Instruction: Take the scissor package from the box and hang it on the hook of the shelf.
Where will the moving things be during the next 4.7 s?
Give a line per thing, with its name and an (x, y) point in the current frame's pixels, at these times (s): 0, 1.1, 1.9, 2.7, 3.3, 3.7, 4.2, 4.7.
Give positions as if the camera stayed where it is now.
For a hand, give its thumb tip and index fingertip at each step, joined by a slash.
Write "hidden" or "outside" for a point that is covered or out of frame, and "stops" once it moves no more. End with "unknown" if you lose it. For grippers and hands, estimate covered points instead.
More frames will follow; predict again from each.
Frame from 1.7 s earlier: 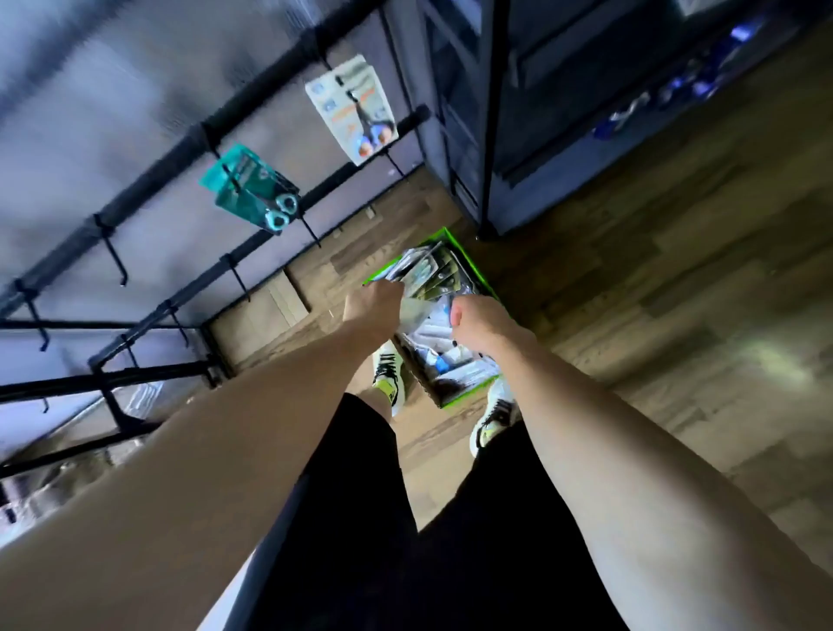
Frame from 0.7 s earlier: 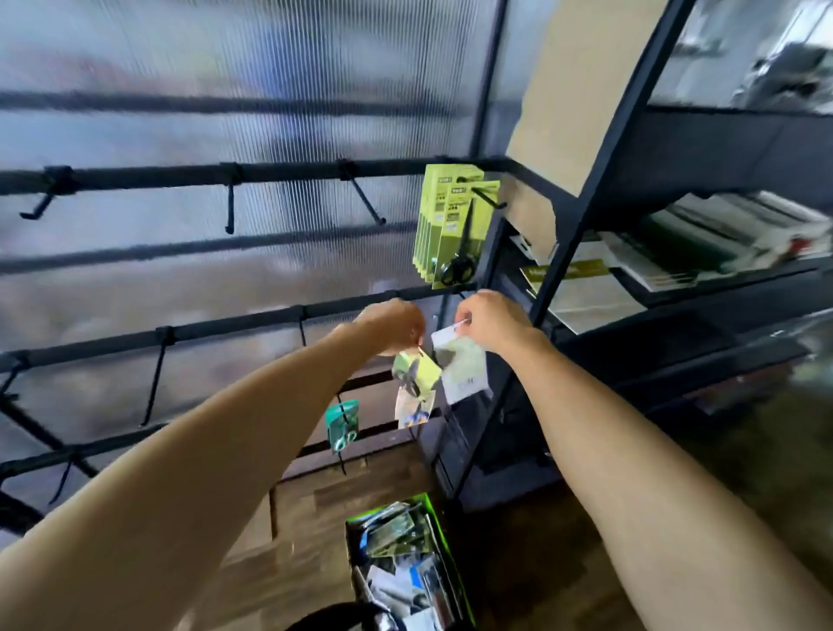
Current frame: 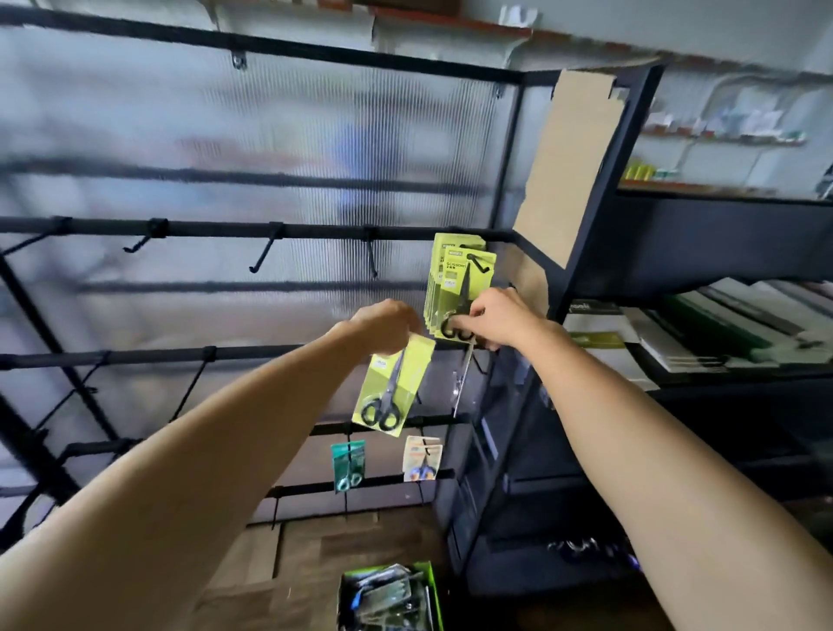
green scissor package: (463, 375) (484, 320) (468, 297) hidden hidden hidden hidden hidden
green scissor package: (392, 384) (420, 320) (428, 312) (469, 316) (471, 322) (469, 302) (454, 349) (454, 349)
left hand: (399, 325)/(425, 329) (437, 259)/(442, 259) (440, 265)/(443, 265) (475, 262)/(474, 260) (465, 259)/(476, 264) (453, 260)/(447, 255) (395, 450)/(396, 446) (400, 546)/(403, 546)
right hand: (452, 322)/(475, 335) (478, 263)/(472, 260) (495, 253)/(496, 250) (525, 267)/(516, 266) (529, 275)/(517, 264) (506, 302)/(499, 298) (446, 461)/(447, 457) (454, 570)/(458, 569)

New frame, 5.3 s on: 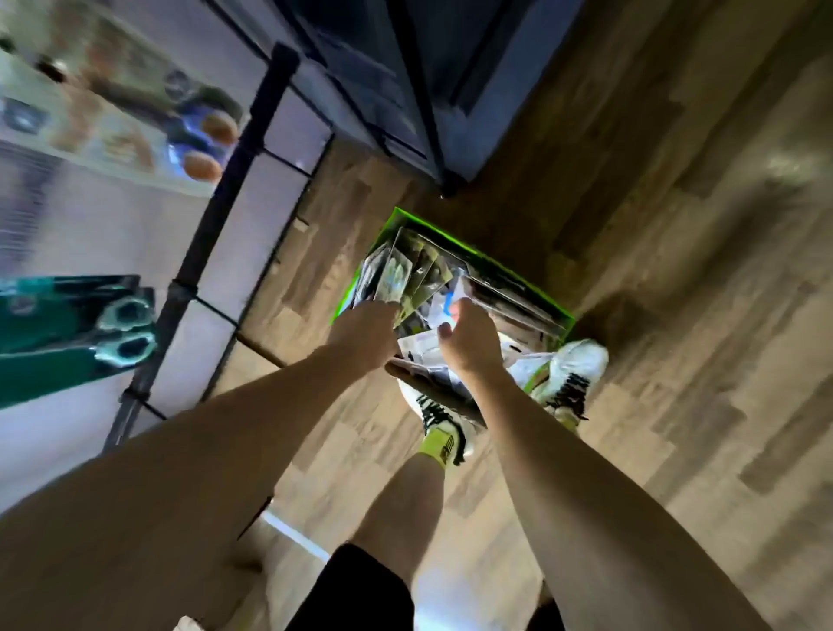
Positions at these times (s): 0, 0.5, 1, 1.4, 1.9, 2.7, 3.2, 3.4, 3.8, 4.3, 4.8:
green scissor package: hidden (412, 305) (425, 298) (448, 333) (450, 347) (358, 522) hidden hidden hidden hidden hidden
green scissor package: hidden hidden hidden hidden hidden (291, 337) outside outside hidden hidden hidden
left hand: (387, 328)/(389, 319) (421, 270)/(438, 255) (415, 282)/(430, 264) (410, 315)/(422, 313) (405, 320)/(415, 306) outside/(52, 569) unknown
right hand: (445, 323)/(456, 307) (444, 287)/(450, 267) (417, 302)/(436, 293) (463, 342)/(477, 338) (461, 360)/(468, 341) (308, 519)/(367, 463) unknown

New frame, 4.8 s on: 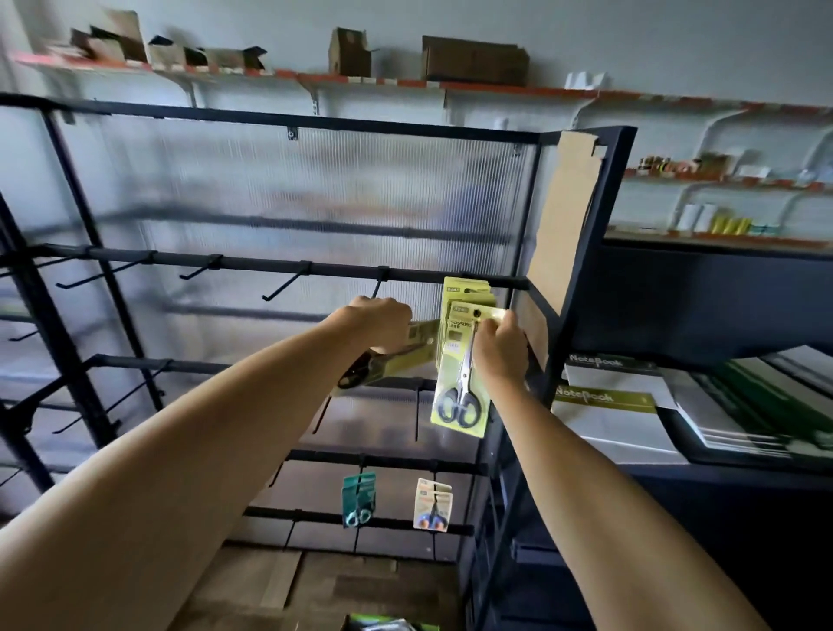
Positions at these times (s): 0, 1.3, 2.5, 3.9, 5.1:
green scissor package: (466, 370) (468, 304) hidden hidden hidden
green scissor package: (391, 358) (458, 367) (456, 349) (474, 364) hidden
left hand: (388, 329)/(390, 330) (401, 351)/(411, 348) (419, 322)/(430, 325) (389, 530)/(390, 523) outside
right hand: (493, 320)/(493, 320) (478, 320)/(482, 331) (490, 307)/(501, 313) (419, 563)/(426, 563) outside

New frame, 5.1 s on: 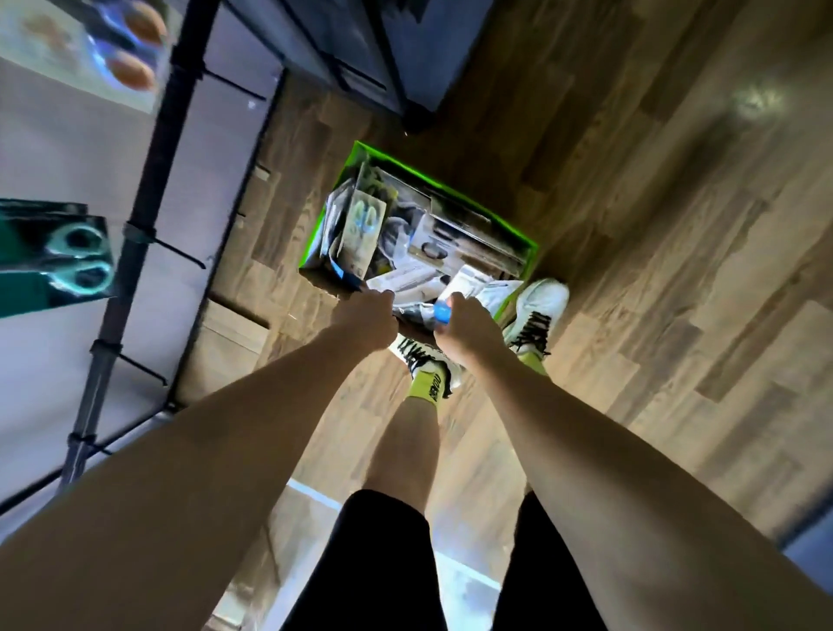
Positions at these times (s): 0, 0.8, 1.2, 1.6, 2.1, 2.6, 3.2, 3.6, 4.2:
white scissor package: (456, 252) (456, 252) (447, 227) (422, 245) (416, 247) (424, 250) (405, 254) (387, 334) hidden
white scissor package: hidden hidden (434, 250) (389, 254) (368, 250) (372, 239) (335, 271) (299, 354) hidden
left hand: (387, 312)/(383, 301) (408, 262)/(414, 242) (416, 247)/(413, 239) (396, 274)/(383, 263) (373, 268)/(357, 258) (380, 256)/(369, 231) (309, 282)/(311, 261) (230, 337)/(249, 255) unknown
right hand: (442, 325)/(450, 303) (458, 268)/(454, 243) (465, 259)/(464, 240) (442, 273)/(436, 258) (452, 255)/(457, 229) (473, 269)/(478, 244) (454, 258)/(450, 243) (460, 322)/(432, 273) unknown

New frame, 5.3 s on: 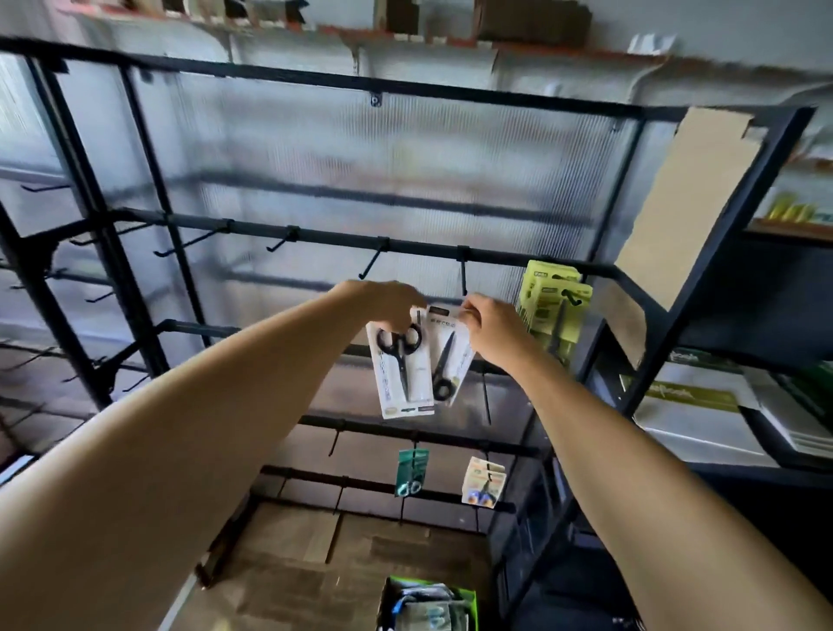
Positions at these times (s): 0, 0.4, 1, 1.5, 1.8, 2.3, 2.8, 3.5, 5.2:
white scissor package: (449, 354) (452, 344) (453, 302) (447, 293) (447, 293) (447, 293) (447, 293) (447, 293) hidden
white scissor package: (400, 364) (400, 339) (407, 330) (405, 344) (410, 351) (466, 389) (438, 378) (465, 348) (438, 339)
left hand: (397, 318)/(425, 298) (397, 294)/(417, 273) (406, 275)/(432, 261) (400, 297)/(425, 280) (401, 293)/(424, 286) (420, 339)/(430, 329) (421, 349)/(442, 323) (410, 303)/(421, 301) (431, 630)/(433, 629)
right hand: (464, 311)/(462, 316) (484, 294)/(474, 291) (486, 268)/(477, 272) (476, 320)/(485, 317) (435, 400)/(442, 392) (480, 342)/(472, 337) (453, 325)/(455, 318) (478, 296)/(470, 303) outside

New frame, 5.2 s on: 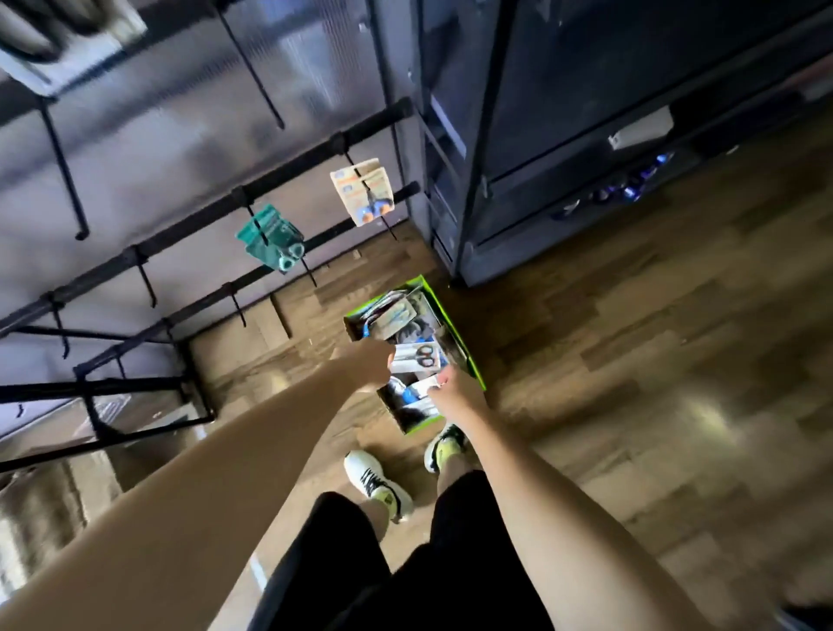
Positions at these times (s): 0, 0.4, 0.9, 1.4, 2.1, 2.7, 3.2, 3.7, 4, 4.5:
white scissor package: (415, 356) (415, 356) (415, 356) (418, 355) (414, 351) (396, 353) (388, 334) (312, 265) (250, 233) (111, 254)
white and tan scissor package: hidden (454, 354) (454, 354) (448, 348) (445, 345) (447, 336) (423, 330) (380, 254) (339, 228) (225, 268)
left hand: (389, 371)/(391, 364) (415, 366)/(416, 362) (409, 354)/(413, 347) (407, 353)/(418, 333) (402, 344)/(406, 340) (391, 348)/(394, 340) (381, 332)/(386, 330) (296, 228)/(301, 227) (205, 178)/(248, 160) (47, 172)/(102, 162)
right hand: (434, 387)/(441, 380) (441, 395)/(448, 388) (436, 372)/(444, 363) (450, 363)/(457, 350) (448, 371)/(458, 362) (449, 360)/(452, 350) (437, 334)/(430, 326) (390, 222)/(390, 215) (359, 160)/(359, 156) (235, 164)/(207, 145)

